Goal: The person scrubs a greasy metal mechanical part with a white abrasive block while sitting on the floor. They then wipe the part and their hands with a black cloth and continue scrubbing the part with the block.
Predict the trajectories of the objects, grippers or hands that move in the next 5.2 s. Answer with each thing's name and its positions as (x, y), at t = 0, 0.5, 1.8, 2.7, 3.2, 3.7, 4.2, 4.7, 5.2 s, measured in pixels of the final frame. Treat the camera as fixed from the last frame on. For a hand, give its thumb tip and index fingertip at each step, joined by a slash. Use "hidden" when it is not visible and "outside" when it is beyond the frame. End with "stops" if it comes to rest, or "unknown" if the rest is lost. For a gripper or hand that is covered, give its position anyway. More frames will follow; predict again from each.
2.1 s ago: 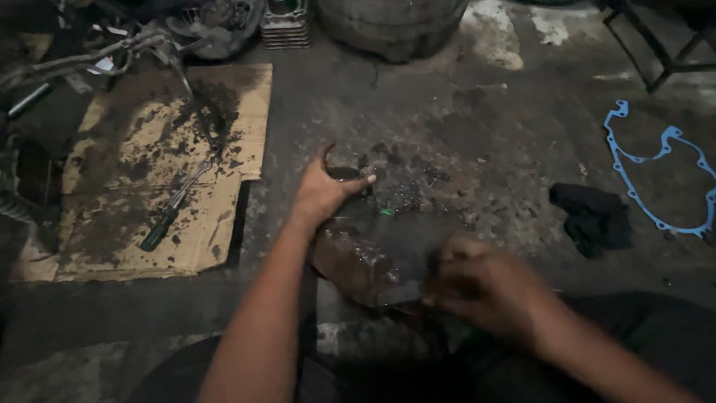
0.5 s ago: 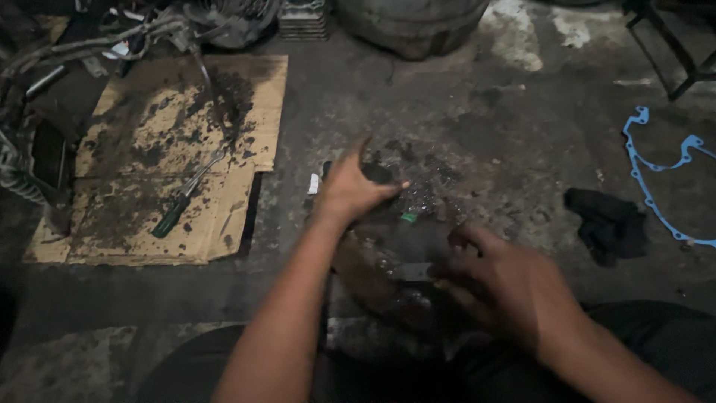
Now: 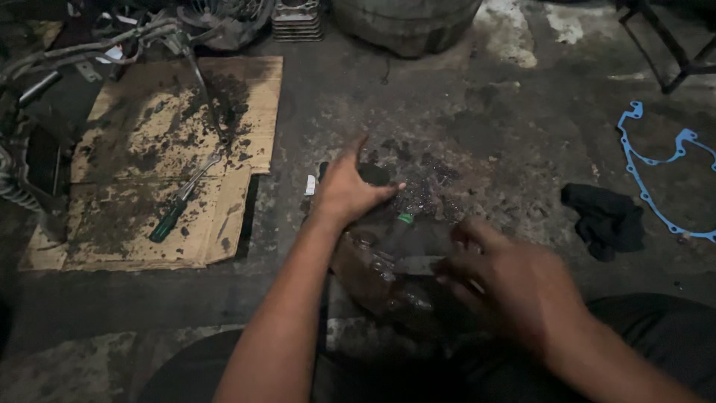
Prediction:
greasy dark metal engine cover: (401, 249) (402, 251) (390, 251) (415, 257) (421, 250) (437, 239) (465, 250) stops
flat white abrasive block: (418, 265) (422, 278) (381, 260) (478, 202) (468, 198) (481, 198) (479, 192) (486, 188) (512, 184)
left hand: (404, 193)/(361, 132) (404, 191)/(360, 130) (403, 193)/(363, 134) (398, 199)/(362, 132) (398, 213)/(361, 147) (399, 200)/(350, 138) (352, 122)/(332, 91) (407, 200)/(396, 79) (460, 206)/(491, 168)
right hand: (457, 290)/(442, 268) (455, 303)/(437, 275) (404, 272)/(402, 258) (483, 207)/(497, 196) (474, 208)/(480, 196) (487, 207)/(493, 195) (485, 205)/(490, 191) (495, 203)/(506, 185) (521, 210)/(542, 186)

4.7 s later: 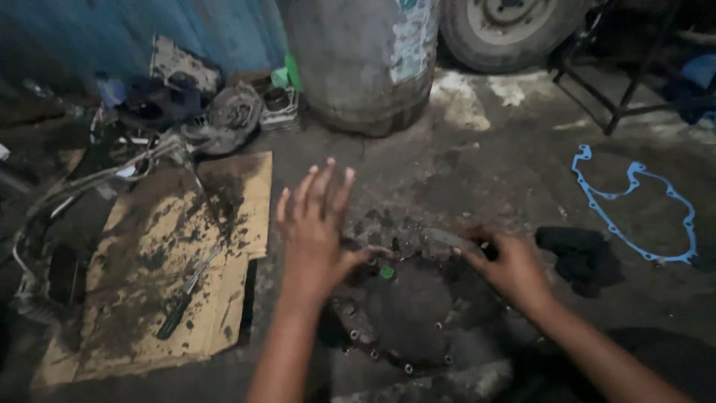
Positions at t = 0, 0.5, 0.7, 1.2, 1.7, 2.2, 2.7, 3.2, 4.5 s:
flat white abrasive block: (452, 241) (458, 236) (451, 252) (444, 262) (444, 263) (469, 250) (473, 216) (434, 235) (463, 220)
left hand: (378, 262)/(347, 172) (421, 261)/(428, 228) (422, 250)/(442, 233) (417, 256)/(441, 218) (407, 241)/(436, 191) (389, 228)/(346, 189) (381, 251)/(367, 233) (431, 243)/(428, 242) (277, 289)/(265, 268)
right hand: (461, 253)/(469, 235) (470, 258)/(482, 234) (464, 273)/(476, 253) (454, 282)/(463, 266) (447, 278)/(459, 259) (469, 258)/(476, 245) (484, 230)/(484, 228) (444, 255)/(443, 250) (473, 236)/(482, 229)

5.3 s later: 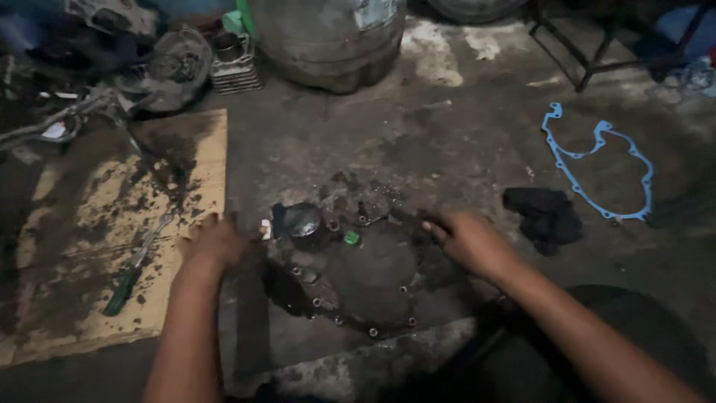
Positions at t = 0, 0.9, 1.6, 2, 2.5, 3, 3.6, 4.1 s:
flat white abrasive block: (409, 219) (405, 244) (410, 258) (409, 242) (402, 253) (416, 256) (411, 266) (414, 255)
left hand: (268, 233)/(233, 212) (348, 205)/(320, 173) (346, 203)/(317, 169) (346, 206)/(317, 174) (344, 210)/(317, 178) (347, 207)/(321, 178) (341, 204)/(318, 177) (341, 204)/(319, 179)
right hand: (427, 231)/(423, 215) (436, 272)/(439, 273) (432, 268)/(424, 259) (428, 255)/(426, 252) (423, 256)/(425, 256) (434, 266)/(433, 263) (421, 274)/(416, 264) (425, 273)/(422, 267)

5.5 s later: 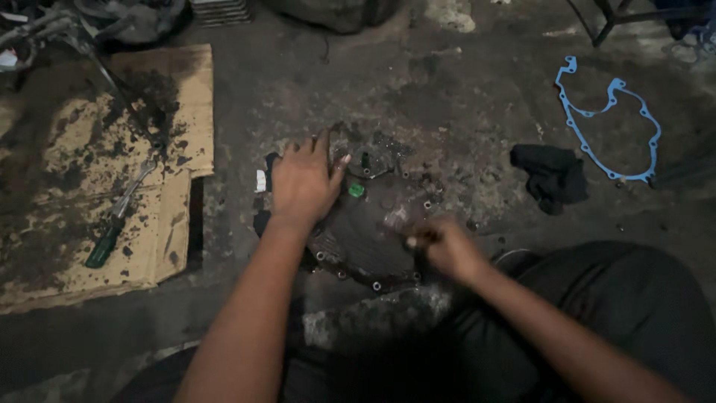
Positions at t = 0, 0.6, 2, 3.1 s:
flat white abrasive block: (399, 232) (391, 221) (389, 231) (390, 217)
right hand: (408, 245)/(404, 236) (407, 235)/(404, 228) (400, 233)/(399, 226) (399, 230)/(395, 223)

